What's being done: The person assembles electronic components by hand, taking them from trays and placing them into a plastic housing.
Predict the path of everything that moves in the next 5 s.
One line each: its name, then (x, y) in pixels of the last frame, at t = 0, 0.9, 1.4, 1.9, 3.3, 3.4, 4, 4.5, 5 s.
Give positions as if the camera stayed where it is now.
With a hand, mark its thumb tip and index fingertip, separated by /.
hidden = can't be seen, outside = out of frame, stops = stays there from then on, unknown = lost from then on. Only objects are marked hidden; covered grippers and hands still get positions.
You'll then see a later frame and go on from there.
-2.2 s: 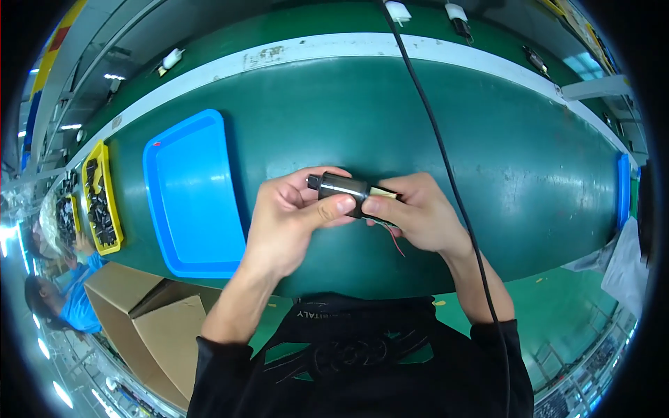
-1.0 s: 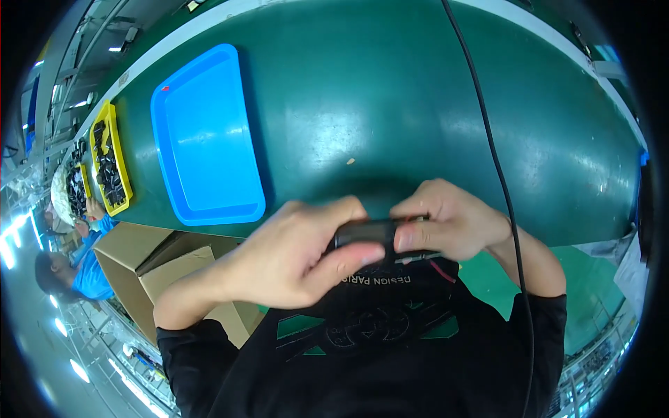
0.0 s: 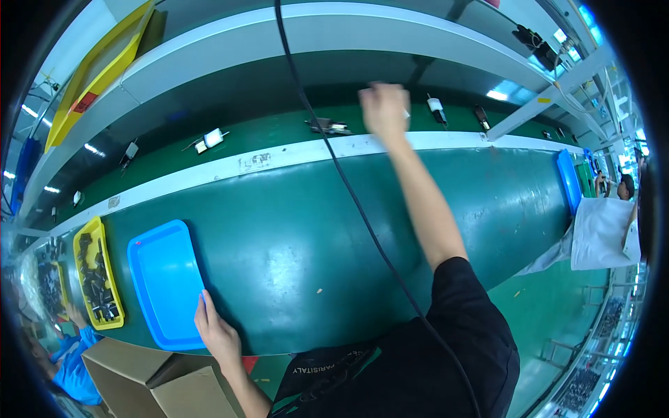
blue plastic tray: (168, 284) (160, 273) (160, 273) (155, 285) (115, 284) stops
yellow tray of black housings: (97, 274) (97, 274) (109, 267) (106, 260) (230, 251) stops
white-topped electronic component: (403, 172) (452, 218) (260, 291) (148, 286) (337, 300) (346, 306) (340, 264) (362, 254) (366, 249)
translucent black plastic housing: hidden hidden hidden hidden (257, 275) (253, 274) (268, 251) (313, 261) (325, 256)
left hand: (215, 319)/(203, 292) (125, 305)/(116, 307) (115, 307)/(118, 314) (120, 319)/(122, 318) (252, 292)/(249, 263) (248, 291)/(249, 264) (252, 248)/(271, 219) (325, 272)/(307, 225) (333, 271)/(313, 240)
right hand: (364, 94)/(373, 86) (444, 218)/(453, 209) (275, 299)/(266, 284) (153, 273)/(155, 276) (337, 277)/(308, 283) (339, 300)/(307, 289) (336, 290)/(327, 248) (355, 270)/(351, 244) (357, 264)/(356, 242)

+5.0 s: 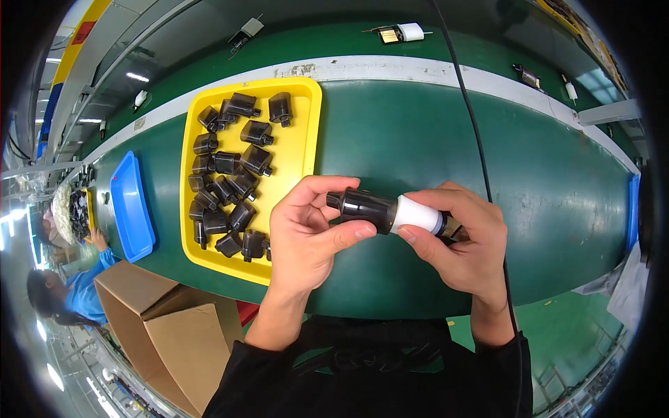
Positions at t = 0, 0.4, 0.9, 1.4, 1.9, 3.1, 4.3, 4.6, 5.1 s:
white-topped electronic component: (429, 218) (430, 236) (426, 218) (434, 224) hidden (477, 81) (536, 64) stops
translucent black plastic housing: (365, 209) (384, 225) (409, 243) (418, 250) (422, 254) (452, 71) (524, 52) stops
white-topped electronic component: (570, 89) (570, 89) (570, 89) (570, 89) (570, 89) hidden (616, 150) (566, 211) (446, 197)
translucent black plastic housing: hidden hidden hidden hidden hidden hidden hidden (265, 169) (311, 215)
left hand: (370, 233)/(353, 181) (386, 246)/(372, 192) (409, 252)/(411, 222) (419, 256)/(423, 227) (418, 258)/(424, 221) (342, 167)/(332, 135) (229, 180)/(217, 164) (245, 177)/(249, 154) (311, 225)/(302, 188)
right hand: (407, 232)/(414, 199) (405, 257)/(419, 210) (411, 241)/(409, 201) (412, 240)/(412, 208) (413, 258)/(417, 202) (449, 84)/(452, 76) (619, 145)/(617, 142) (573, 217)/(569, 201) (481, 195)/(494, 212)

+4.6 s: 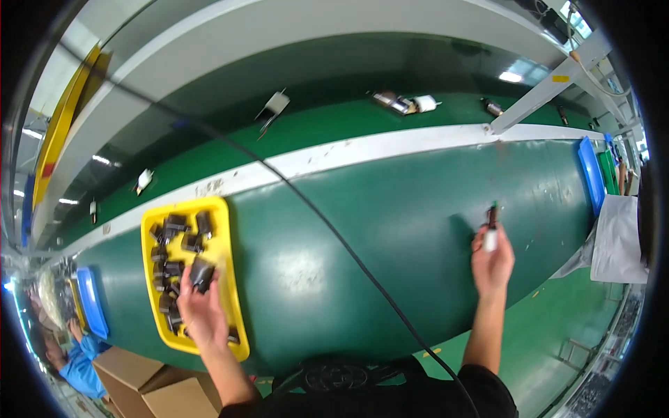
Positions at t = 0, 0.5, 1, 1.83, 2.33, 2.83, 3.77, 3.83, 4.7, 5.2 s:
white-topped electronic component: (490, 231) (353, 263) (364, 347) (279, 315) (284, 327) (284, 322) (279, 323) (274, 321) (381, 116) (381, 116)
translucent black plastic housing: (201, 275) (234, 308) (235, 296) (261, 295) (278, 308) (288, 309) (274, 300) (270, 297) (363, 112) (363, 112)
white-topped electronic component: (422, 103) (422, 103) (422, 103) (422, 103) (422, 103) (422, 103) (422, 103) (422, 103) (422, 103) (436, 118)
left hand: (186, 285)/(188, 263) (239, 313)/(228, 286) (213, 304)/(221, 276) (251, 316)/(233, 270) (267, 330)/(245, 291) (278, 330)/(262, 295) (277, 314)/(273, 288) (272, 308)/(268, 281) (190, 288)/(183, 276) (193, 302)/(175, 287)
right hand: (500, 233)/(493, 219) (381, 255)/(402, 264) (371, 357)/(363, 338) (279, 318)/(283, 300) (280, 332)/(290, 307) (281, 342)/(297, 300) (286, 310)/(304, 314) (283, 304)/(300, 309) (446, 77)/(451, 82) (499, 70)/(506, 67)

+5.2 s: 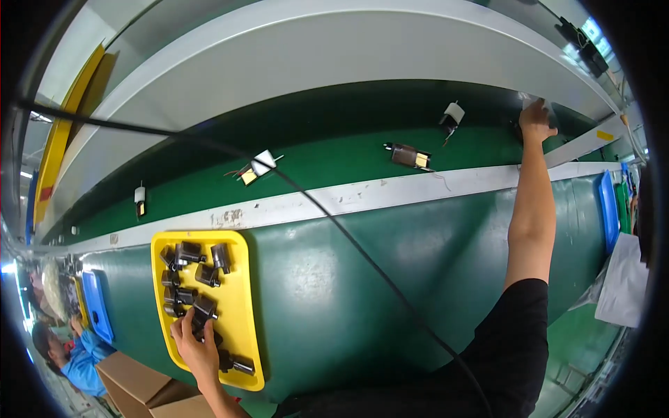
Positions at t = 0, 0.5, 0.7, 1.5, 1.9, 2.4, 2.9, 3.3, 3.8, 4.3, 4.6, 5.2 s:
white-topped electronic component: (420, 160) (420, 160) (420, 160) (457, 161) (464, 157) (475, 162) (475, 162) (475, 162) (475, 162) hidden hidden hidden
translucent black plastic housing: (402, 155) (402, 155) (402, 155) (441, 154) (449, 152) (464, 157) (464, 157) (464, 157) (464, 157) hidden hidden hidden
white-topped electronic component: (514, 156) (487, 185) (430, 259) (424, 253) stops
translucent black plastic housing: hidden (213, 338) (226, 326) (302, 335) stops
white-topped electronic component: (452, 116) (452, 116) (452, 116) (452, 116) (452, 116) (493, 115) (490, 284) (320, 410) (233, 389) (270, 377) stops
translucent black plastic housing: (207, 275) (207, 275) (207, 275) (207, 275) (207, 275) (207, 275) (207, 275) (210, 274) (225, 341) (254, 342) (261, 339) (267, 340)
left hand: (207, 327)/(190, 312) (201, 331)/(184, 310) (232, 339)/(217, 317) (394, 168)/(397, 139) (429, 159)/(436, 139) (375, 198)/(394, 179) (200, 318)/(194, 304) (206, 283)/(207, 260) (209, 346)/(217, 314) (241, 347)/(235, 313) (248, 346)/(239, 315) (266, 350)/(250, 317)
right hand: (532, 104)/(539, 100) (493, 186)/(481, 167) (432, 273)/(428, 246) (446, 167)/(452, 145) (450, 165)/(451, 148) (493, 113)/(502, 123) (520, 269)/(496, 248) (336, 411)/(330, 395) (264, 373)/(260, 354) (284, 363)/(286, 344) (293, 350)/(289, 336) (296, 353)/(300, 337)

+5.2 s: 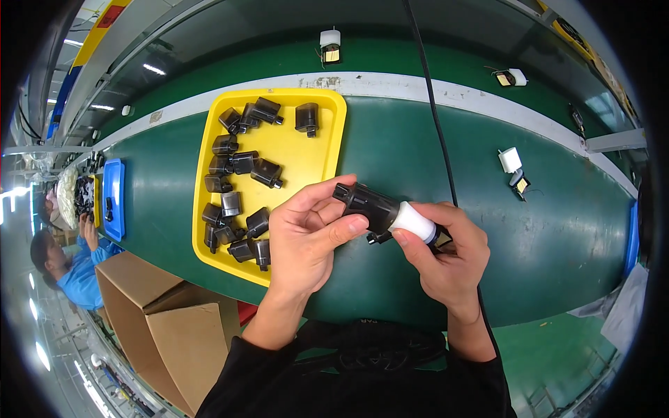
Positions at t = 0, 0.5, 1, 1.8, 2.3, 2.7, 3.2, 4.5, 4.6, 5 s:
white-topped electronic component: (420, 227) (426, 238) (432, 248) (437, 240) (436, 243) (439, 235) (432, 250) (573, 92) (565, 109) (565, 109)
translucent black plastic housing: (368, 207) (382, 217) (396, 239) (414, 259) (425, 271) (397, 234) (392, 243) (556, 82) (555, 94) (555, 94)
white-topped electronic component: (511, 77) (511, 77) (511, 77) (511, 77) (511, 77) (511, 77) (511, 77) (511, 77) (541, 82) (591, 96)
left hand: (360, 224)/(348, 176) (373, 240)/(359, 185) (390, 259)/(379, 209) unknown
right hand: (396, 233)/(413, 207) (400, 246)/(418, 221) (389, 274)/(416, 211) (403, 256)/(405, 225) (403, 255)/(407, 226) (421, 246)/(421, 233) (416, 243)/(428, 265) (539, 82)/(538, 97) (562, 84)/(567, 97) (586, 100)/(593, 103)

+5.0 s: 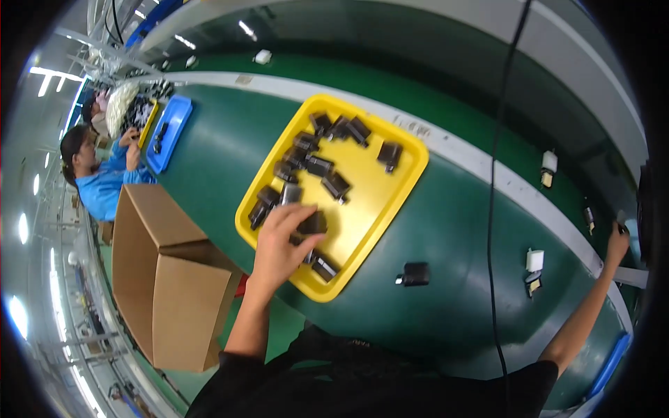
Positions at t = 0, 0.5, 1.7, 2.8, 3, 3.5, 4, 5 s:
white-topped electronic component: (621, 223) (408, 372) (455, 296) (460, 298) (461, 300) hidden hidden (446, 315)
translucent black plastic housing: (311, 223) (381, 228) (423, 273) (444, 310) (445, 314) (445, 323) (443, 323) (428, 297)
left hand: (319, 237)/(313, 208) (378, 247)/(383, 202) (417, 285)/(426, 246) (437, 315)/(452, 290) (427, 322)/(455, 295) (435, 326)/(456, 301) (431, 325)/(453, 303) (424, 309)/(438, 282)
right hand: (618, 221)/(622, 225) (407, 388)/(405, 357) (437, 295)/(450, 279) (438, 313)/(450, 279) (439, 317)/(450, 283) (438, 323)/(451, 290) (434, 324)/(452, 289) (444, 308)/(435, 329)

